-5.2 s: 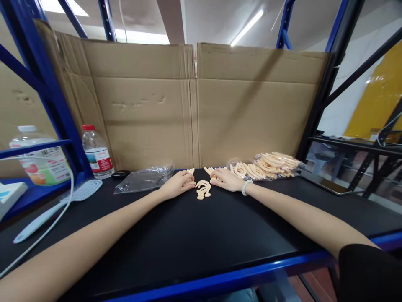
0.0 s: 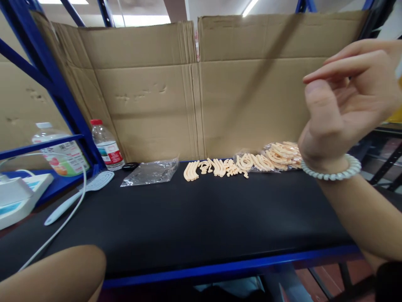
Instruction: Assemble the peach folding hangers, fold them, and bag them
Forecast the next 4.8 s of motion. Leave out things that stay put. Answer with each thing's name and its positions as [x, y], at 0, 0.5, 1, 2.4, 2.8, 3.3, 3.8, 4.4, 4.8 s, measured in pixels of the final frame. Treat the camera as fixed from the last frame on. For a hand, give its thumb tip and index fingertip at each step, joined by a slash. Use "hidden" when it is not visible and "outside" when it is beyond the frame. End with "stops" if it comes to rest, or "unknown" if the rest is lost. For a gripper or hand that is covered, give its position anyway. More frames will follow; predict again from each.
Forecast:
peach curved hanger arm: hidden hidden hidden hidden hidden [190, 156] [202, 183] [194, 180] [196, 190]
peach hanger hook: hidden hidden hidden hidden hidden hidden [216, 183] [228, 182] [224, 184]
right hand: [322, 80]/[312, 75] [308, 92]/[303, 89] [232, 166]/[225, 164] [208, 174]/[204, 169] [205, 165]/[204, 164] [222, 167]/[221, 165] [224, 176]/[221, 182] [220, 191]/[222, 186] [219, 191]/[219, 192]

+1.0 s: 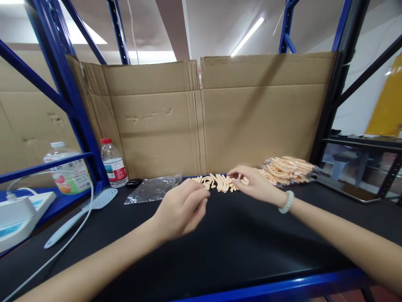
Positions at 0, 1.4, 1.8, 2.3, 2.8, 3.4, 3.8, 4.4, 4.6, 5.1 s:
peach curved hanger arm: hidden hidden hidden [194, 172] [206, 199] [199, 196] [200, 207] [202, 211] [202, 210] [200, 205]
peach hanger hook: hidden hidden hidden hidden [220, 199] [232, 198] [228, 199] [226, 202] [227, 201] [230, 199]
left hand: [206, 200]/[209, 191] [194, 193]/[196, 189] [195, 190]/[196, 192] [202, 189]/[206, 188] [216, 216]/[215, 218] [214, 208]/[209, 203] [216, 214]/[209, 211] [218, 215]/[212, 216] [218, 214]/[213, 216] [219, 214]/[210, 213]
right hand: [235, 181]/[229, 179] [210, 189]/[206, 184] [208, 180]/[207, 179] [225, 183]/[224, 180] [228, 192]/[225, 197] [225, 207]/[226, 202] [223, 207]/[223, 208] stops

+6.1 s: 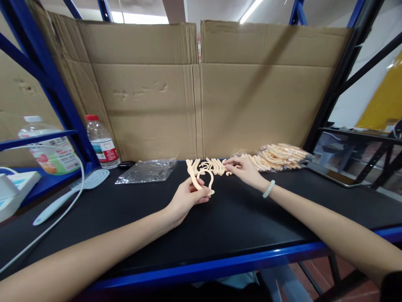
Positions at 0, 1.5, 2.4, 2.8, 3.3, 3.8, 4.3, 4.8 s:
peach curved hanger arm: [194, 179] [192, 178] [196, 183] [196, 183] [195, 181] [189, 175] [194, 190] [198, 187]
peach curved hanger arm: hidden [222, 169] [222, 176] [222, 179] [221, 177] [227, 180] [229, 187] [229, 185]
left hand: [213, 190]/[203, 185] [211, 190]/[202, 183] [217, 199]/[204, 190] [215, 200]/[205, 191] [215, 199]/[204, 191] [206, 184]/[198, 181] [189, 188]/[189, 185] [190, 187]/[190, 188]
right hand: [224, 166]/[222, 166] [228, 169]/[226, 170] [216, 195]/[213, 186] [215, 199]/[214, 191] [214, 199]/[214, 193] [224, 180]/[226, 177] [237, 187]/[237, 185] [236, 187]/[238, 186]

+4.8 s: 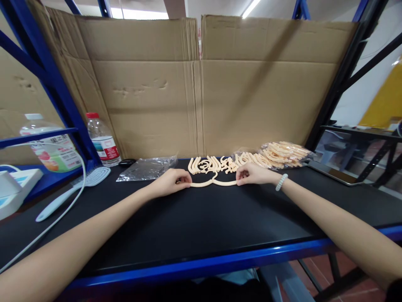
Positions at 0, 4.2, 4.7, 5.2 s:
left hand: [190, 185]/[191, 185] [189, 164]/[188, 160] [185, 163]/[188, 158] [190, 162]/[192, 164]

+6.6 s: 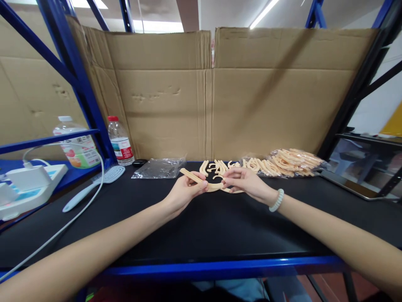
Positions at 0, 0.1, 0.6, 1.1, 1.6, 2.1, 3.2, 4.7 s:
peach curved hanger arm: [194, 177] [194, 180] [195, 190] [198, 192] [198, 196] [199, 196] [199, 186] [191, 182]
peach hanger hook: [225, 182] [225, 182] [229, 179] [230, 183] [229, 184] [228, 184] [231, 183] [212, 178]
left hand: [211, 184]/[204, 180] [210, 187]/[203, 183] [213, 196]/[205, 194] [213, 197]/[207, 196] [213, 198]/[206, 199] [212, 199]/[208, 202] [215, 195]/[209, 193] [215, 193]/[212, 189]
right hand: [225, 180]/[225, 178] [224, 183]/[222, 182] [227, 187]/[228, 183] [225, 192]/[225, 193] [226, 191]/[228, 192] [225, 194]/[225, 195] [222, 193]/[228, 194] [226, 174]/[225, 174]

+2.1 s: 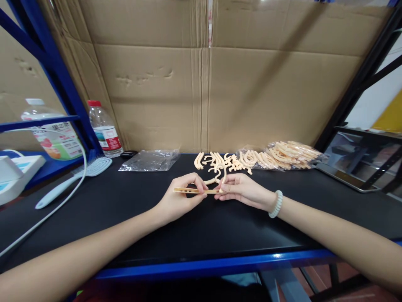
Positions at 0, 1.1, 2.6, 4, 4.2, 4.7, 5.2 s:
peach curved hanger arm: [192, 190] [192, 179] [183, 175] [184, 181] [184, 182] [187, 183] [186, 177]
peach hanger hook: [224, 177] [227, 176] [207, 170] [199, 181] [199, 181] [199, 183] [204, 175]
peach curved hanger arm: hidden hidden [219, 159] [223, 165] [220, 169] [219, 176] [217, 171]
left hand: [207, 193]/[201, 196] [210, 189]/[203, 187] [210, 187]/[206, 183] [213, 197]/[209, 192] [213, 198]/[209, 191] [212, 200]/[208, 195] [213, 197]/[207, 192]
right hand: [221, 187]/[221, 189] [217, 187]/[223, 188] [221, 167]/[221, 166] [214, 186]/[214, 181] [213, 190]/[213, 186] [211, 194]/[214, 192] [210, 196]/[216, 191]

